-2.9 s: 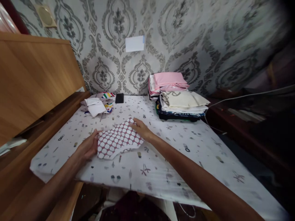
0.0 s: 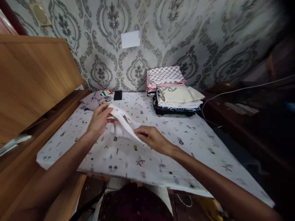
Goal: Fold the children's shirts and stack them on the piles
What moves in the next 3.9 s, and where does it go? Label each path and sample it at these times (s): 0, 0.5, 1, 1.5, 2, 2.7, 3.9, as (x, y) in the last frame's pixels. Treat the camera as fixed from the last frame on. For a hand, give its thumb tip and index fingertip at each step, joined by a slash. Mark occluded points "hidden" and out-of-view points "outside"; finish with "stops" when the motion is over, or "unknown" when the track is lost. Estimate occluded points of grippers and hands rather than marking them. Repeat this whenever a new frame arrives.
white tank top with black lettering: (122, 124) (137, 134) (130, 134) (122, 88) (126, 140) (129, 141) (127, 138)
left hand: (115, 107)/(112, 109) (105, 137)/(105, 142) (100, 141)/(101, 130) (78, 74)/(72, 74) (94, 158)/(99, 159) (114, 110)/(115, 109) (109, 119)/(108, 120)
right hand: (136, 134)/(131, 135) (171, 129)/(174, 132) (190, 87)/(188, 90) (184, 43)/(189, 55) (155, 160)/(158, 165) (138, 112)/(138, 111) (144, 123)/(138, 116)

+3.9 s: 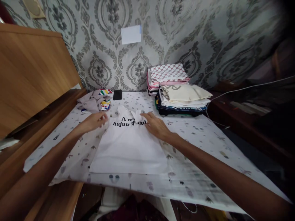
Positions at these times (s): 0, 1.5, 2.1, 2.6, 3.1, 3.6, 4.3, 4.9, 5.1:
white tank top with black lettering: (129, 141) (129, 139) (131, 136) (131, 136) (130, 143) (131, 138) (130, 149) (128, 149) (129, 147)
left hand: (108, 121)/(107, 122) (115, 116)/(112, 118) (113, 128)/(112, 128) (97, 161)/(101, 164) (117, 104)/(116, 105) (116, 104)/(116, 102) (113, 161)/(113, 159) (124, 142)/(123, 130) (108, 129)/(108, 123)
right hand: (147, 124)/(140, 117) (146, 117)/(148, 116) (151, 134)/(149, 130) (167, 166)/(171, 175) (143, 107)/(142, 106) (143, 104)/(143, 104) (148, 162)/(147, 161) (136, 139)/(137, 128) (151, 136)/(147, 129)

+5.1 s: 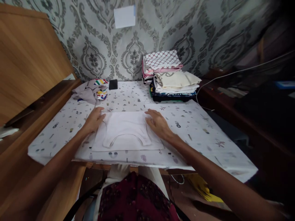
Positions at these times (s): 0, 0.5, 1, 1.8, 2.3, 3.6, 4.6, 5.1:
white tank top with black lettering: (126, 130) (127, 130) (131, 128) (153, 134) (148, 130) (188, 88) (183, 74) (179, 75)
left hand: (106, 115)/(106, 110) (104, 114)/(101, 115) (111, 106)/(110, 103) (151, 113)/(150, 112) (145, 142)/(143, 128) (167, 86)/(161, 83) (116, 100)/(118, 99) (103, 91)/(104, 89)
right hand: (145, 119)/(142, 114) (90, 156)/(91, 150) (108, 144)/(105, 143) (167, 139)/(162, 137) (146, 112)/(144, 105) (210, 69)/(210, 73) (164, 79)/(162, 76) (165, 80)/(162, 77)

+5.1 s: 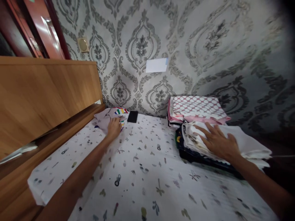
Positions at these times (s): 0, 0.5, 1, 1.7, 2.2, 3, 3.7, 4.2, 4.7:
mauve-grey T-shirt with black logos: (107, 118) (109, 137) (114, 176) (117, 199) (133, 213) (168, 203) (143, 150) (138, 149) (138, 166)
right hand: (199, 134)/(194, 126) (199, 133)/(196, 122) (142, 199)/(133, 196) outside outside unknown

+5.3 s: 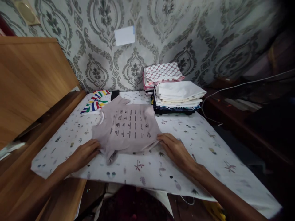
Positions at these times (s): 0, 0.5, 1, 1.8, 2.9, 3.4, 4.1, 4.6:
mauve-grey T-shirt with black logos: (127, 127) (124, 121) (125, 76) (124, 126) (124, 132) (126, 135) (129, 137) (126, 137)
left hand: (99, 150)/(99, 151) (93, 107)/(89, 111) (71, 57)/(66, 61) (100, 152)/(100, 145) (111, 135)/(113, 137) (103, 105)/(104, 106) (110, 101)/(109, 102) (102, 115)/(103, 116)
right hand: (161, 141)/(156, 141) (160, 104)/(161, 110) unknown

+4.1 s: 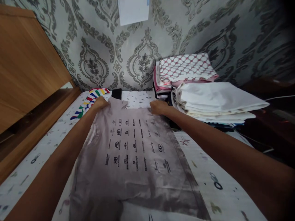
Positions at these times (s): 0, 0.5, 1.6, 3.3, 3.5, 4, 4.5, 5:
mauve-grey T-shirt with black logos: (131, 155) (128, 164) (128, 161) (124, 162) (126, 162) (127, 159) (124, 166) (124, 167)
left hand: (108, 105)/(107, 105) (94, 129)/(95, 130) (110, 120)/(110, 119) (94, 114)/(94, 115) (103, 121)/(101, 114) (102, 128)/(100, 117) (90, 179)/(95, 163) (77, 161)/(74, 162)
right hand: (152, 111)/(150, 108) (162, 127)/(158, 128) (168, 133)/(163, 133) (114, 144)/(110, 139) (125, 135)/(125, 125) (158, 138)/(159, 127) (160, 156)/(155, 150) (187, 210)/(171, 204)

